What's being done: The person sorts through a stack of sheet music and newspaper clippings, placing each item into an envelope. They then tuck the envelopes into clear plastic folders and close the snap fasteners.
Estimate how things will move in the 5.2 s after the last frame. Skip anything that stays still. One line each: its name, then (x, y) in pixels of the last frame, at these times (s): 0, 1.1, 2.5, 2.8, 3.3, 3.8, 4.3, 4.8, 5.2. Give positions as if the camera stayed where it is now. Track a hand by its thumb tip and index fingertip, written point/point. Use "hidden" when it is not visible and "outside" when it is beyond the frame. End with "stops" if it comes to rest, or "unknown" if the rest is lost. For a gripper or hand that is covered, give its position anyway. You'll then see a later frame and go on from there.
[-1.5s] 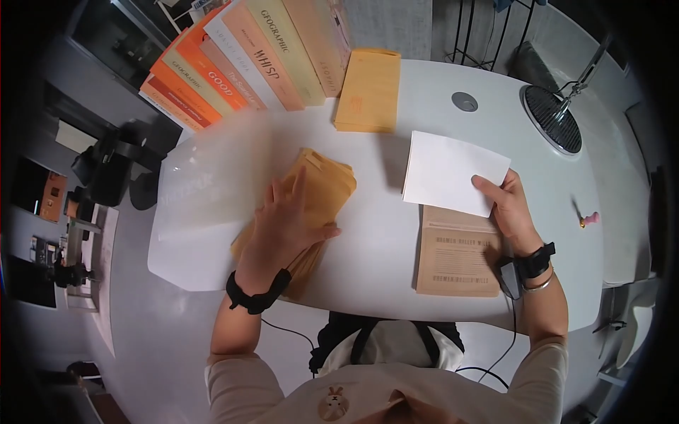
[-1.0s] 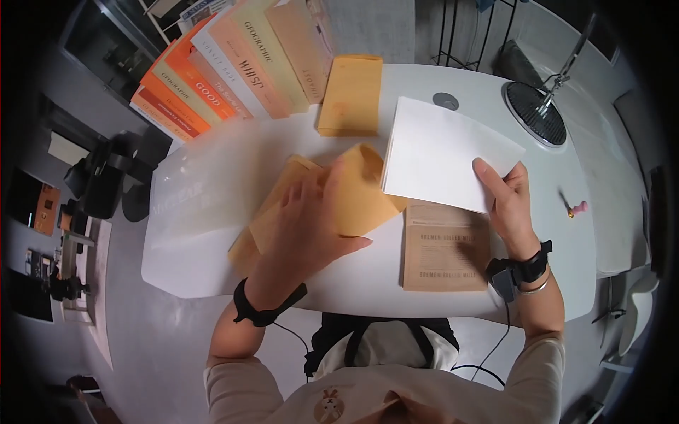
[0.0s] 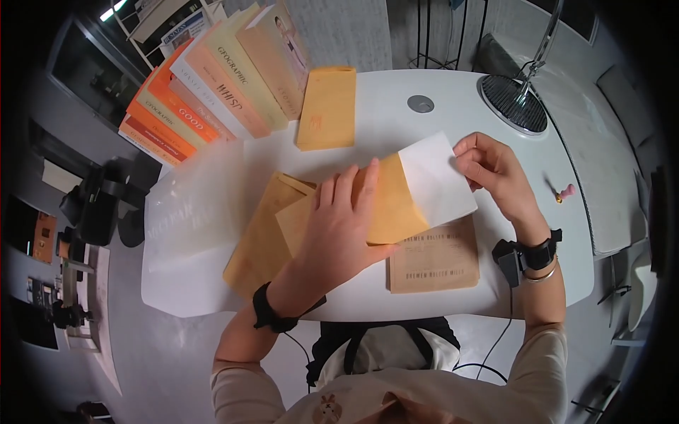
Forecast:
yellow kraft envelope: (366, 210) (390, 241) (437, 222) (416, 223) (405, 248) (402, 257) (408, 247) (419, 201) (452, 109)
left hand: (387, 246)/(374, 163) (396, 191)/(400, 181) (394, 191)/(401, 194) (393, 192)/(400, 184) (397, 222)/(403, 207) (395, 223)/(393, 221) (397, 223)/(394, 221) (394, 190)/(390, 183) (389, 188)/(392, 174)
right hand: (455, 167)/(453, 165) (421, 186)/(416, 177) (452, 152)/(452, 155) (460, 160)/(464, 149) (552, 188)/(555, 183) (410, 199)/(403, 188) (562, 194)/(566, 178) (478, 201)/(470, 193) (479, 113)/(470, 112)

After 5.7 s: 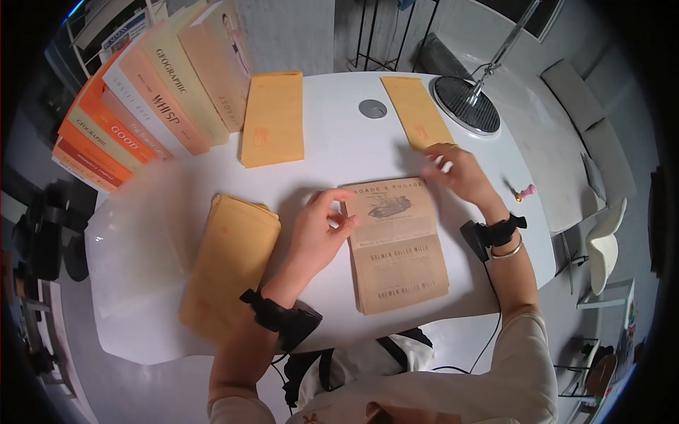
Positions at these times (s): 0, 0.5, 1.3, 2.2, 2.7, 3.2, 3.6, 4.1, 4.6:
Rhoade & Rhoade printed sheets: (395, 243) (395, 243) (366, 219) (366, 205) (376, 204) (372, 203) (381, 232) (368, 225) (372, 207)
left hand: (355, 218)/(350, 196) (351, 222)/(341, 192) (327, 195)/(332, 187) (315, 189)/(327, 174) (317, 189)/(330, 175) (321, 190)/(334, 173) (343, 210)/(350, 195) (336, 200)/(335, 174) (267, 272)/(227, 215)
right hand: (428, 172)/(429, 157) (416, 198)/(419, 191) (430, 167)/(420, 168) (415, 177)/(406, 178) (421, 175)/(409, 160) (412, 176)/(394, 172) (408, 194)/(395, 181) (397, 205)/(385, 191) (400, 195)/(392, 188)

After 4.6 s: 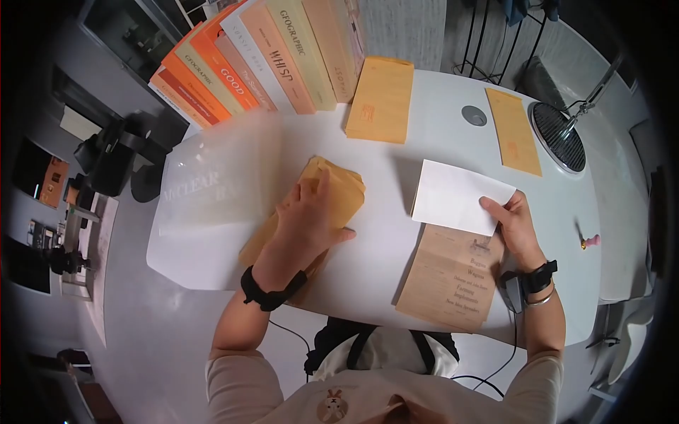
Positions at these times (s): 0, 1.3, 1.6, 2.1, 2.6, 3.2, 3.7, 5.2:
small pink-handled stamp: (590, 242) (590, 242) (590, 242) (590, 242) (590, 242) (590, 242) (590, 242) (565, 212)
Rhoade & Rhoade printed sheets: (460, 198) (477, 181) (508, 162) (496, 207) hidden hidden hidden hidden
yellow kraft envelope: (313, 210) (345, 192) (381, 185) (397, 199) (410, 221) (425, 245) (428, 272) (437, 272)
left hand: (343, 235)/(322, 172) (368, 212)/(363, 139) (422, 210)/(445, 139) (441, 235)/(471, 167) (465, 251)/(492, 178) (441, 193)/(440, 181) (455, 205)/(452, 209) (436, 239)/(449, 221)
right hand: (483, 200)/(478, 192) (504, 188)/(499, 176) (535, 177)/(530, 168) (495, 196)/(494, 186) (475, 221)/(465, 208) (472, 205)/(463, 194) (460, 215)/(465, 223) (568, 211)/(564, 205)

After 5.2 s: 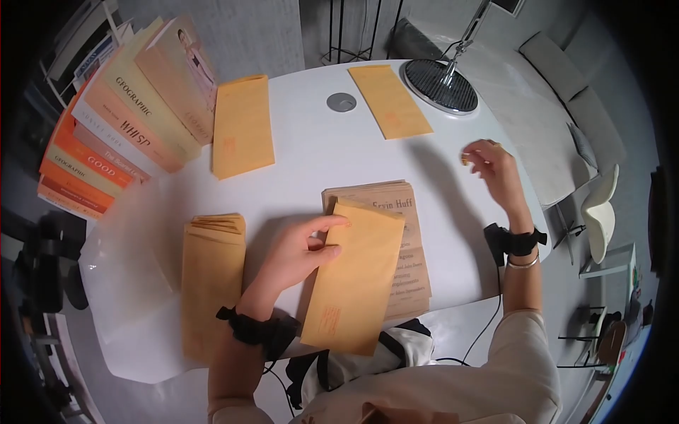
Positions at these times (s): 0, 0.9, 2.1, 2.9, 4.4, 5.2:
small pink-handled stamp: (470, 159) (500, 182) stops
yellow kraft envelope: (355, 278) (357, 255) (394, 95) (383, 109) stops
Ervin Huff printed sheets: (406, 246) (406, 246) (406, 246) (406, 246) (357, 249) (358, 244)
left hand: (339, 248)/(345, 224) (333, 231)/(325, 230) (327, 224)/(327, 211) (336, 237)/(334, 219) (322, 220)/(299, 183) (304, 208)/(308, 208)
right hand: (473, 156)/(467, 152) (501, 178)/(497, 170) (416, 96)/(416, 95) (406, 157)/(406, 145) (402, 171)/(404, 160) (395, 173)/(391, 175)

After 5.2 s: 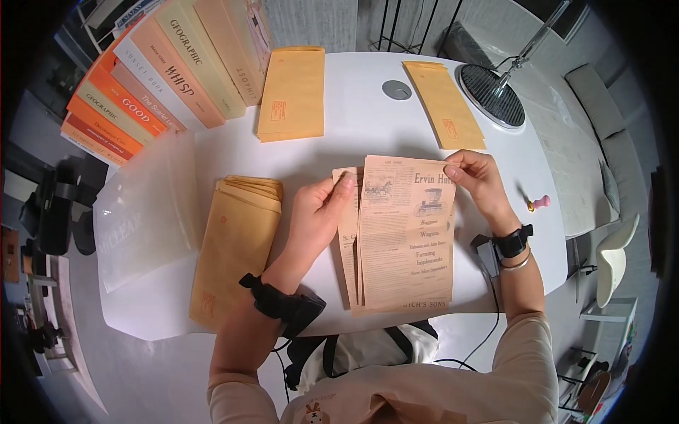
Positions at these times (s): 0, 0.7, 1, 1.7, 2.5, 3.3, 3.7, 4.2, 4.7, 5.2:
Ervin Huff printed sheets: (405, 231) (406, 246) (408, 233) (408, 235) (406, 230) (410, 234) (421, 222) (417, 220) (409, 224) (405, 240)
left hand: (352, 185)/(354, 186) (352, 184)/(352, 178) (347, 178)/(339, 151) (366, 203)/(361, 201) (365, 194)/(363, 189) (355, 187)/(347, 168) (333, 166)/(327, 149) (364, 190)/(370, 189) (382, 220)/(386, 206) (338, 174)/(368, 187)
right hand: (446, 169)/(442, 170) (438, 179)/(435, 180) (443, 171)/(439, 172) (446, 171)/(442, 172) (440, 178)/(436, 176) (440, 175)/(436, 175) (457, 164)/(453, 165) (452, 163)/(449, 163) (446, 171)/(441, 165) (436, 182)/(431, 178)

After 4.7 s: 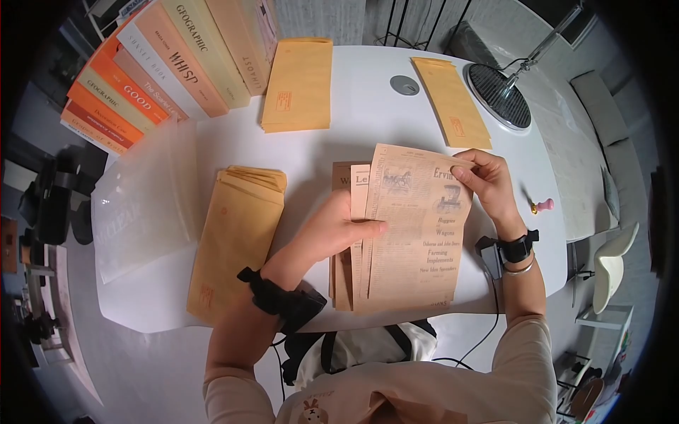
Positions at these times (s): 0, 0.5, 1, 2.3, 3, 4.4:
Ervin Huff printed sheets: (416, 223) (411, 238) (411, 228) (421, 223) (402, 203) (407, 167)
left hand: (388, 217)/(392, 203) (345, 168)/(374, 183) (378, 194)/(385, 194) (370, 207)/(385, 209) (369, 184)/(372, 168) (259, 272)/(207, 208)
right hand: (454, 170)/(449, 164) (443, 180)/(439, 176) (448, 170)/(442, 152) (455, 182)/(441, 165) (432, 175)/(424, 152) (436, 175)/(425, 165)

